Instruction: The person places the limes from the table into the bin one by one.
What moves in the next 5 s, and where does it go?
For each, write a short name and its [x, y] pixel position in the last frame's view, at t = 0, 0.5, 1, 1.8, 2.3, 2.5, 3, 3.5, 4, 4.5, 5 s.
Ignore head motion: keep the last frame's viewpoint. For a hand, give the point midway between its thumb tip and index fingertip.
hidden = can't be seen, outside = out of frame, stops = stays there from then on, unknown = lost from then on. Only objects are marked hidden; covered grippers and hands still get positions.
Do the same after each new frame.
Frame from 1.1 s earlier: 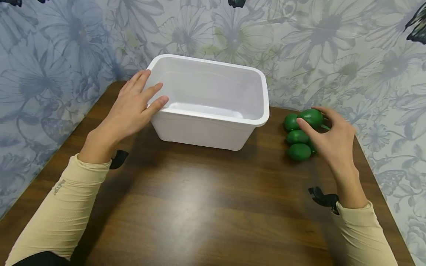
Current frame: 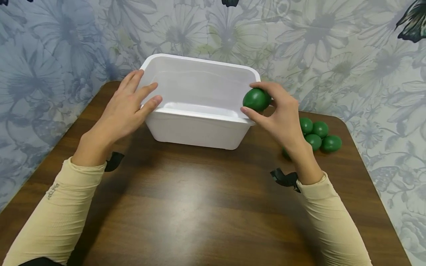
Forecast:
green lime: [256, 100] [243, 109] [240, 111] [237, 114] hidden hidden hidden hidden hidden hidden hidden
green lime: [287, 154] [287, 154] [287, 154] [287, 154] [287, 154] [287, 154] [287, 154] [287, 154] [287, 154] [301, 146] [305, 150]
right hand: [242, 98] [228, 107] [228, 108] [223, 117] [224, 112] [234, 102] [270, 100] [289, 117] [290, 138] [287, 147] [286, 146]

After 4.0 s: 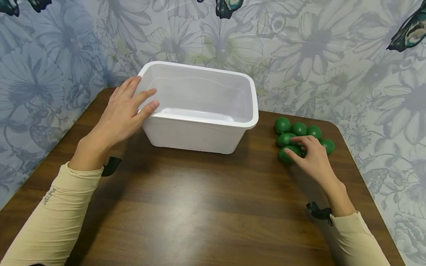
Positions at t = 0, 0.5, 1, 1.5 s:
green lime: [290, 154] [288, 155] [289, 157] [287, 145]
left hand: [152, 96] [150, 95] [150, 100] [142, 102]
right hand: [283, 146] [280, 154] [279, 154] [282, 138]

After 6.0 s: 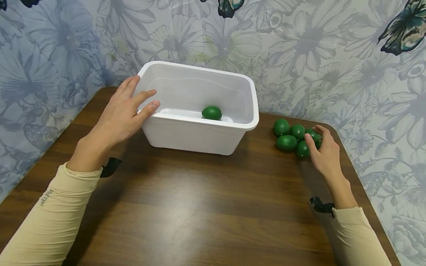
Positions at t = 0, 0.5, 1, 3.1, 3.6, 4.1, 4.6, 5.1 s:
green lime: [324, 149] [324, 149] [323, 149] [285, 113] [266, 107] [264, 109] [243, 112] [239, 117]
right hand: [307, 130] [320, 138] [316, 145] [278, 109] [260, 103] [246, 99] [224, 105] [223, 111]

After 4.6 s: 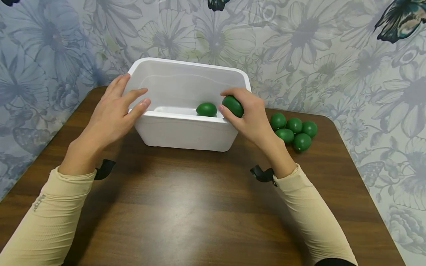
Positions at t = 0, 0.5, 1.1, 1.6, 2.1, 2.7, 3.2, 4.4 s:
right hand: [216, 101] [216, 109] [218, 115] [230, 103] [248, 103] [260, 120] [280, 129] [292, 141]

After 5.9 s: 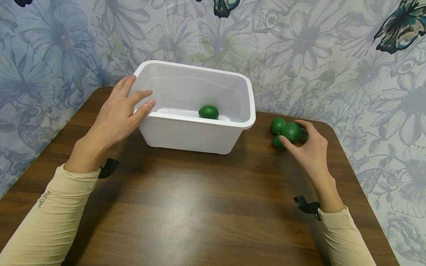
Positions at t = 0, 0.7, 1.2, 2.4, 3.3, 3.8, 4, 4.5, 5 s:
green lime: [292, 134] [268, 109] [256, 103] [226, 115] stops
right hand: [283, 129] [261, 106] [248, 99] [229, 116] [258, 103] [265, 117] [272, 123] [279, 134] [277, 140]

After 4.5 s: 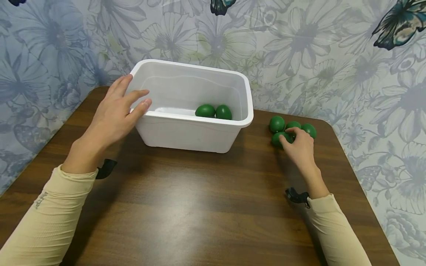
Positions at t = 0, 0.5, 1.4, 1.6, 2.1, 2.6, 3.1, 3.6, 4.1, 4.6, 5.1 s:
green lime: [281, 140] [280, 142] [276, 150] [275, 151] [278, 137] [275, 111] [249, 116] [236, 125] hidden hidden hidden
right hand: [278, 132] [275, 139] [267, 145] [266, 146] [267, 128] [261, 99] [237, 105] [225, 114] [222, 120] [231, 116] [267, 113]

